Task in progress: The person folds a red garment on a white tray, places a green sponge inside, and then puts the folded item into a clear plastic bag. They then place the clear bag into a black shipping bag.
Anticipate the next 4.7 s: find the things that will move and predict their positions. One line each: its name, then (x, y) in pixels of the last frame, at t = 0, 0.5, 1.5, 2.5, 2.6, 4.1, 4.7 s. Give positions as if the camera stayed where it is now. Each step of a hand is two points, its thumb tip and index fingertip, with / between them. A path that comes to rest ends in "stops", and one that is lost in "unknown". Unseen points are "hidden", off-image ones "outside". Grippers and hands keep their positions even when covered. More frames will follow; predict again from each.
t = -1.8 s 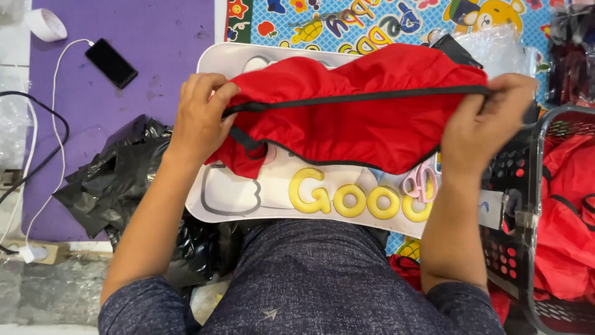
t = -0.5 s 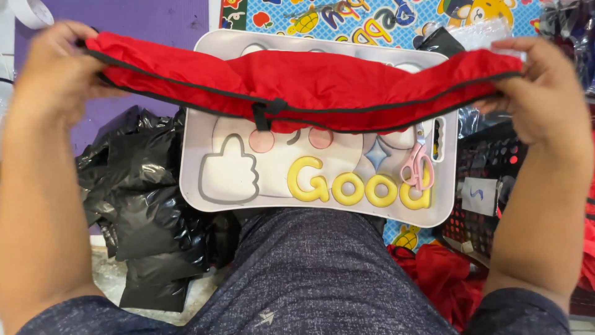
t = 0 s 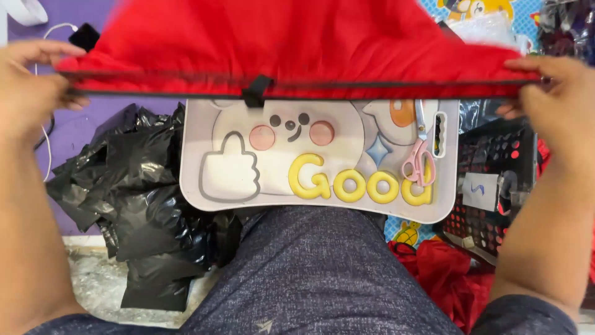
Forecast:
red fabric cover with black trim: (288, 51) (302, 86) (320, 104) (321, 99) (320, 99) (307, 91) (300, 96)
pink-handled scissors: (419, 152) (419, 152) (437, 171) hidden hidden hidden hidden
left hand: (69, 85)/(80, 49) (52, 66)/(54, 46) (273, 159)/(279, 128) (286, 119)/(294, 115) (286, 125)/(291, 118) (274, 129)/(284, 109) (255, 121)/(263, 117)
right hand: (529, 96)/(508, 59) (543, 126)/(559, 94) (425, 179)/(444, 168) (451, 186)/(440, 183) (451, 185)/(439, 184) (317, 155)/(308, 142) (411, 171)/(414, 168)

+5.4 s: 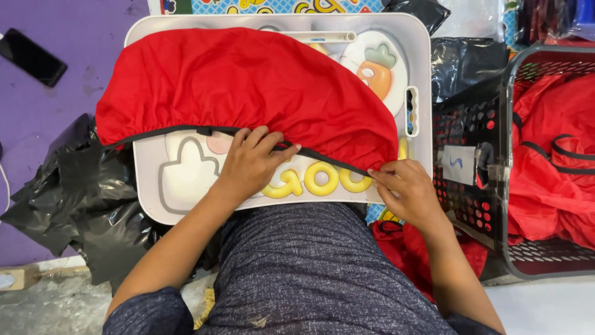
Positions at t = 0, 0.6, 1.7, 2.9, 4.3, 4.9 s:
red fabric cover with black trim: (249, 91) (253, 97) (250, 103) (260, 103) (278, 97) (285, 93)
left hand: (282, 150)/(296, 148) (285, 155)/(301, 151) (307, 168)/(315, 164) (194, 146)/(182, 135) (195, 58)/(171, 23) (229, 20)/(222, 26)
right hand: (376, 180)/(371, 175) (374, 83)/(377, 83) (364, 110)/(377, 99) (324, 55)/(327, 53) (240, 154)/(235, 122) (243, 153)/(237, 126)

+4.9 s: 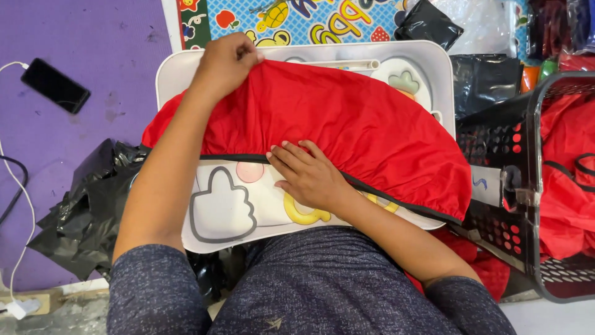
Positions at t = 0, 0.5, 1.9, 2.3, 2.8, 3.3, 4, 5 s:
red fabric cover with black trim: (316, 123) (309, 125) (325, 116) (320, 115) (310, 114) (297, 113) (292, 109) (277, 110)
green sponge: hidden hidden hidden hidden hidden hidden (494, 131) (347, 124)
left hand: (261, 54)/(255, 60) (159, 125)/(150, 123) (300, 155)/(310, 153) (314, 171)/(332, 171) (342, 196)/(357, 185) (346, 193)/(347, 186) (353, 192)/(351, 191) (349, 207)/(357, 193)
right hand: (275, 182)/(269, 156) (273, 184)/(269, 157) (402, 202)/(402, 197) (472, 191)/(459, 181) (422, 157)/(421, 151) (433, 154)/(434, 149) (498, 144)/(496, 133) (351, 136)/(353, 130)

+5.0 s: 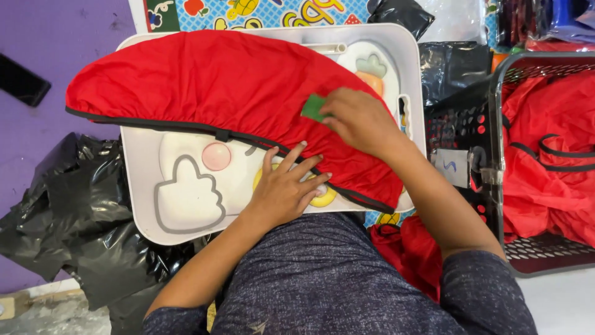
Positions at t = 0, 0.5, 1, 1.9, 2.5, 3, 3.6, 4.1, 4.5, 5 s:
red fabric cover with black trim: (242, 93) (246, 98) (251, 105) (226, 111) (221, 110) (236, 110) (250, 112) (240, 138) (237, 98) (235, 51)
green sponge: (316, 108) (296, 113) (311, 37) (187, 23) (171, 27) (179, 53) (386, 111) (76, 93) (256, 131) (369, 155)
left hand: (320, 192)/(328, 177) (280, 161)/(288, 153) (276, 169)/(290, 163) (218, 161)/(201, 128) (211, 162)/(196, 132) (196, 158)/(189, 135) (88, 133)/(86, 139) (37, 186)/(26, 132) (251, 174)/(98, 155) (101, 91)/(128, 71)
right hand: (321, 119)/(322, 113) (302, 117)/(306, 115) (323, 45)/(318, 40) (207, 34)/(198, 34) (196, 40)/(184, 43) (204, 63)/(191, 65) (393, 119)/(381, 116) (87, 159)/(95, 123) unknown

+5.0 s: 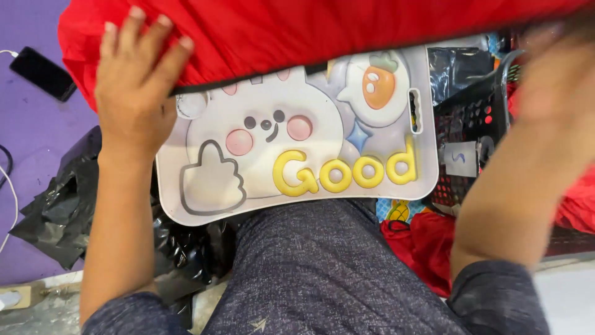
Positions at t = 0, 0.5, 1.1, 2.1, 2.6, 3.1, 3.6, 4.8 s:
red fabric cover with black trim: (279, 28) (266, 93) (267, 88) (281, 90) (276, 92) (266, 90) (262, 101) (280, 103)
green sponge: (381, 134) (442, 157) (404, 140) (355, 70) (279, 102) (287, 21) (243, 34) (413, 91)
left hand: (160, 63)/(185, 45) (226, 132)/(240, 112) (325, 170)/(337, 144) (317, 165)/(326, 144) (302, 162)/(300, 133) (292, 158)/(293, 130) (143, 106)/(148, 106) (130, 117)/(137, 124)
right hand: (510, 40)/(520, 53) (419, 159)/(434, 162) (414, 148)/(408, 142) (360, 81)/(365, 75) (285, 91)/(288, 79) (292, 28)/(292, 24) (242, 39)/(242, 32) (409, 100)/(417, 96)

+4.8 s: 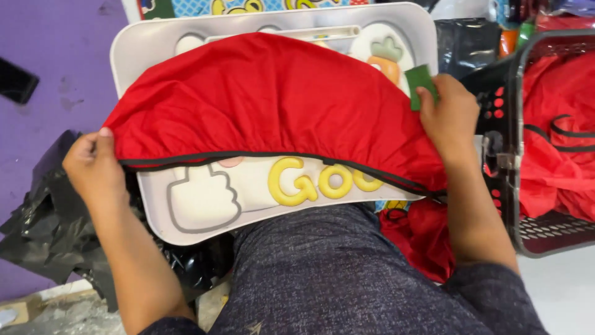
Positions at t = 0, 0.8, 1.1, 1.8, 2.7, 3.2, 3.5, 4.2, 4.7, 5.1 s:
red fabric cover with black trim: (274, 102) (290, 109) (288, 113) (315, 111) (306, 113) (331, 111) (319, 99) (292, 112) (301, 107) (298, 108)
green sponge: (421, 87) (298, 197) (298, 197) (298, 197) (298, 197) (298, 197) (298, 197) (298, 197) (304, 192) (400, 158)
left hand: (107, 132)/(116, 139) (113, 151)/(113, 140) (115, 152)/(113, 141) (181, 152)/(168, 130) (181, 163)/(172, 146) (213, 149)/(202, 131) (213, 141)/(219, 138) (205, 147)/(200, 132) (260, 151)/(258, 144) (230, 136)/(207, 108)
right hand: (417, 99)/(426, 94) (366, 173)/(371, 157) (444, 162)/(462, 148) (481, 110)/(515, 109) (358, 135)/(366, 124) (457, 114)/(472, 103) (273, 153)/(278, 138) (315, 153)/(318, 119) (307, 212)/(302, 194) (399, 172)/(399, 155)

